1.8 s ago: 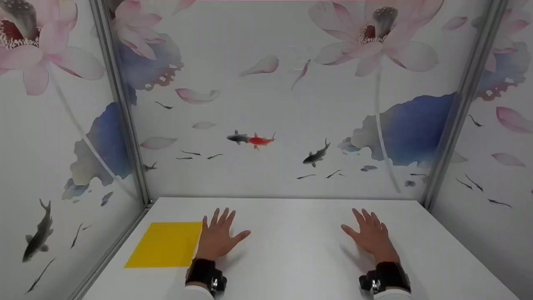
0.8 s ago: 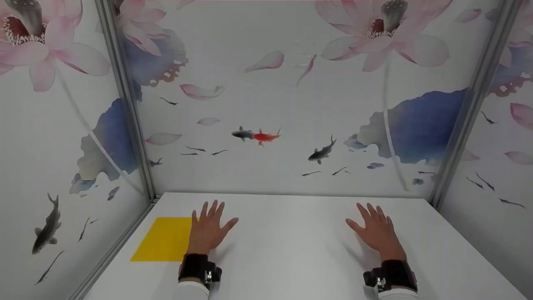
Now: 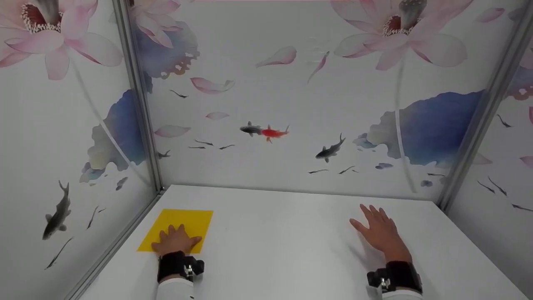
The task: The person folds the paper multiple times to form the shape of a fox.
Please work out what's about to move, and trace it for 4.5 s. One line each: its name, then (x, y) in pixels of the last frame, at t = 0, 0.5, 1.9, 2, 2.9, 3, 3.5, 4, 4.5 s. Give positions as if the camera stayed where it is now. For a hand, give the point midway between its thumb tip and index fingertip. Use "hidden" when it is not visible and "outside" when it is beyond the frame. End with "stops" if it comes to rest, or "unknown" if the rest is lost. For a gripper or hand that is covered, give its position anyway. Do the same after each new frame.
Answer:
yellow origami paper: (178, 230) (209, 228) (302, 255) (302, 254) (305, 257) (305, 258) (304, 259) stops
left hand: (198, 230) (225, 233) (314, 269) (314, 269) (309, 270) (300, 264) (284, 256) stops
right hand: (359, 214) (358, 214) (352, 230) (350, 231) (327, 263) (327, 262) (328, 262) (330, 262) (323, 282)

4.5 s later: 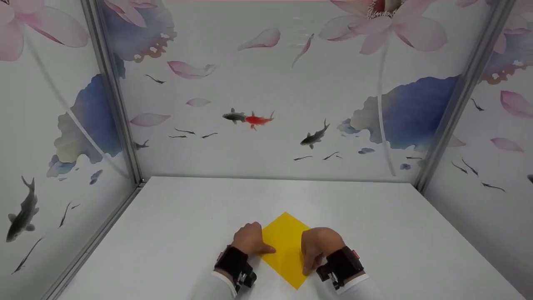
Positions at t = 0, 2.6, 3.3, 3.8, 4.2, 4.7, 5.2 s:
left hand: (271, 243) (294, 222) (294, 245) (293, 243) (294, 242) (293, 243) (293, 253)
right hand: (310, 266) (314, 262) (313, 260) (313, 252) (321, 253) stops

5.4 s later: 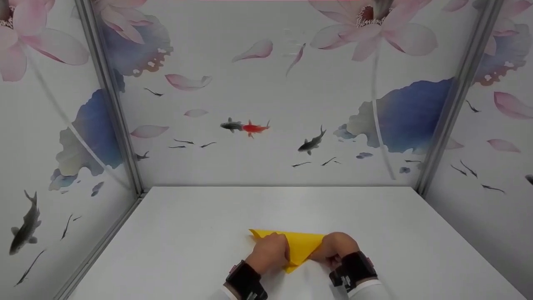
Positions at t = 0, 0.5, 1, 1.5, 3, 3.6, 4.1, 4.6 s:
left hand: (289, 261) (291, 263) (290, 263) (288, 263) (294, 254) (297, 248) (292, 257) (292, 261)

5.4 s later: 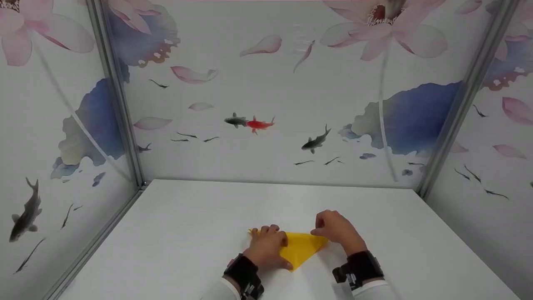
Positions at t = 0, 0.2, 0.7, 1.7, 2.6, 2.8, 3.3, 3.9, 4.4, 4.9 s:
right hand: (317, 232) (307, 237) (302, 246) (303, 249) (302, 247) (302, 245) (299, 239) (309, 239) (331, 242) (348, 240)

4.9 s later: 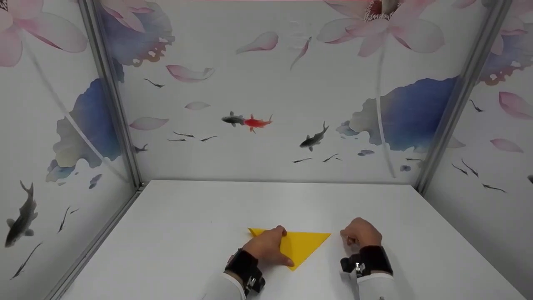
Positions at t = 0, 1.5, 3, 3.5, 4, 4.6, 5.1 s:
left hand: (294, 249) (292, 234) (253, 227) (246, 226) (283, 232) (269, 234) (252, 229)
right hand: (348, 237) (300, 253) stops

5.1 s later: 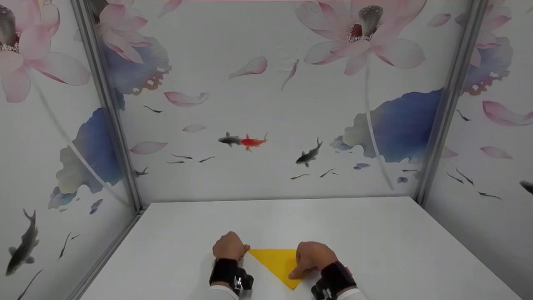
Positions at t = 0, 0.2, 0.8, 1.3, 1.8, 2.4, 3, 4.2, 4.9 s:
yellow origami paper: (290, 262) (290, 263) (289, 264) (287, 263) (289, 263) (289, 263) (290, 263) (294, 254) (298, 223)
left hand: (250, 248) (263, 242) (275, 253) (275, 256) (274, 255) (274, 254) (259, 250) (268, 241) (276, 203)
right hand: (300, 270) (299, 270) (289, 256) (281, 251) (306, 252) (331, 251) (332, 251) (308, 230) (277, 206)

